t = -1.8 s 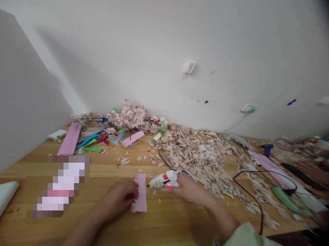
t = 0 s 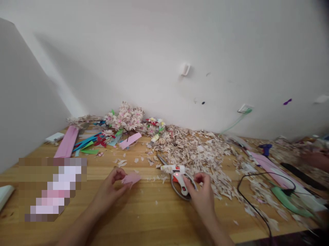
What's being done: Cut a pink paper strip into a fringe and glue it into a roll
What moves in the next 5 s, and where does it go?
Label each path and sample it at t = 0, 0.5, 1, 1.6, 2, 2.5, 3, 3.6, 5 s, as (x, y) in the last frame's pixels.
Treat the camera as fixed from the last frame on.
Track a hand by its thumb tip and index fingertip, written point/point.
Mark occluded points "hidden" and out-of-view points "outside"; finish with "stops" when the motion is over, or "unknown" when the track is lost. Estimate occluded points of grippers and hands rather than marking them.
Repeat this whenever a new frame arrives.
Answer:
pink fringed paper strip: (132, 179) (131, 178) (129, 176) (132, 173) (129, 179) (128, 179) (130, 184) (130, 187) (130, 178)
left hand: (130, 182)/(124, 178) (130, 180)/(123, 177) (129, 178)/(121, 175) (131, 180)/(126, 172) (132, 179)/(127, 165) (130, 177)/(125, 169) (128, 173)/(121, 167) (132, 176)/(122, 168) (130, 174)/(123, 164)
right hand: (183, 177)/(192, 178) (181, 175)/(184, 176) (135, 181)/(140, 170) (139, 178)/(142, 177) (138, 178)/(141, 177) (135, 181)/(141, 174) (134, 186)/(139, 176) (131, 191)/(135, 178) (170, 175)/(173, 171)

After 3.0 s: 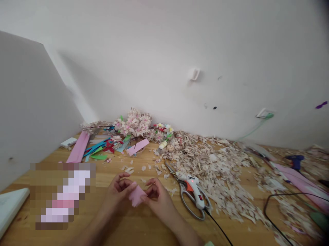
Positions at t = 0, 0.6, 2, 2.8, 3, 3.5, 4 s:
pink fringed paper strip: (137, 195) (137, 199) (137, 188) (138, 194) (138, 195) (138, 201) (137, 200)
white hot glue gun: (192, 186) (192, 186) (188, 185) (191, 184) (201, 178) (170, 187) (155, 200)
left hand: (135, 183)/(128, 176) (139, 187)/(129, 176) (138, 184)/(130, 173) (138, 190)/(133, 179) (140, 193)/(135, 181) (132, 196)/(135, 180) (130, 206)/(137, 192)
right hand: (141, 198)/(146, 187) (138, 204)/(142, 189) (180, 188)/(183, 183) (191, 189)/(202, 185) (198, 185)/(206, 181) (172, 200)/(172, 195) (155, 211)/(159, 208)

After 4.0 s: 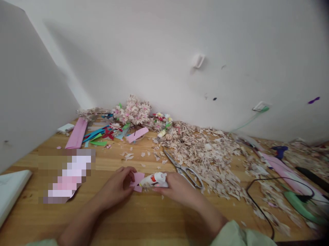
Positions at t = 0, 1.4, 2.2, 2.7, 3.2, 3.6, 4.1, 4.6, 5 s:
white hot glue gun: (155, 180) (154, 170) (154, 177) (155, 169) (155, 172) (155, 177) (159, 175) (157, 180) (157, 174)
right hand: (155, 190)/(157, 187) (154, 177)/(157, 174) (155, 187)/(158, 181) (154, 176)/(160, 173) (155, 181)/(158, 176) (155, 188)/(157, 182) (158, 184)/(160, 180) (156, 191)/(159, 186) (157, 184)/(157, 179)

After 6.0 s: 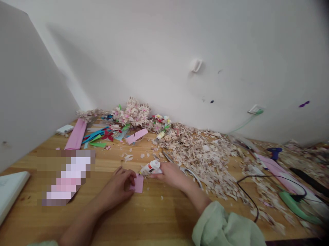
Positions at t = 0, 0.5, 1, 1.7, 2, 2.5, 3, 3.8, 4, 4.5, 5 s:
white hot glue gun: (152, 168) (150, 172) (164, 172) (178, 171) (178, 171) (179, 173) stops
right hand: (151, 176)/(156, 172) (149, 181)/(152, 176) (163, 181)/(161, 177) (174, 174)/(175, 171) (174, 175)/(176, 171) (195, 174)/(207, 171) (143, 193)/(143, 192) stops

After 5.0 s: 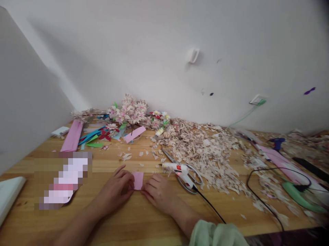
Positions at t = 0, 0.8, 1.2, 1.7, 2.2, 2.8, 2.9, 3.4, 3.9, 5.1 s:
left hand: (129, 187)/(134, 186) (132, 187)/(134, 180) (133, 186)/(134, 179) (133, 184)/(135, 175) (136, 190)/(144, 184) (131, 192)/(141, 177) (130, 192)/(141, 178) (126, 190)/(139, 177) (133, 184)/(140, 175) (135, 185)/(137, 176)

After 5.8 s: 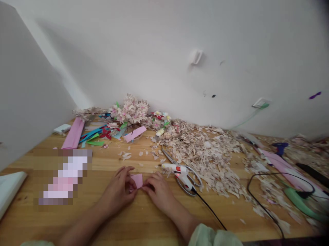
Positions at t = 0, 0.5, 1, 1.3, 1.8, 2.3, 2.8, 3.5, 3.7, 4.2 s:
left hand: (133, 187)/(135, 181) (134, 184)/(134, 170) (133, 183)/(136, 171) (135, 190)/(145, 179) (133, 188)/(141, 178) (133, 186)/(138, 170) (133, 183)/(141, 173) (134, 186)/(140, 178) (133, 186)/(139, 178) (134, 185)/(136, 170)
right hand: (143, 187)/(142, 188) (145, 186)/(144, 188) (148, 185)/(149, 181) (148, 184)/(150, 180) (148, 187)/(145, 188) (147, 186)/(143, 188) (147, 187)/(145, 187) (148, 188)/(151, 185) stops

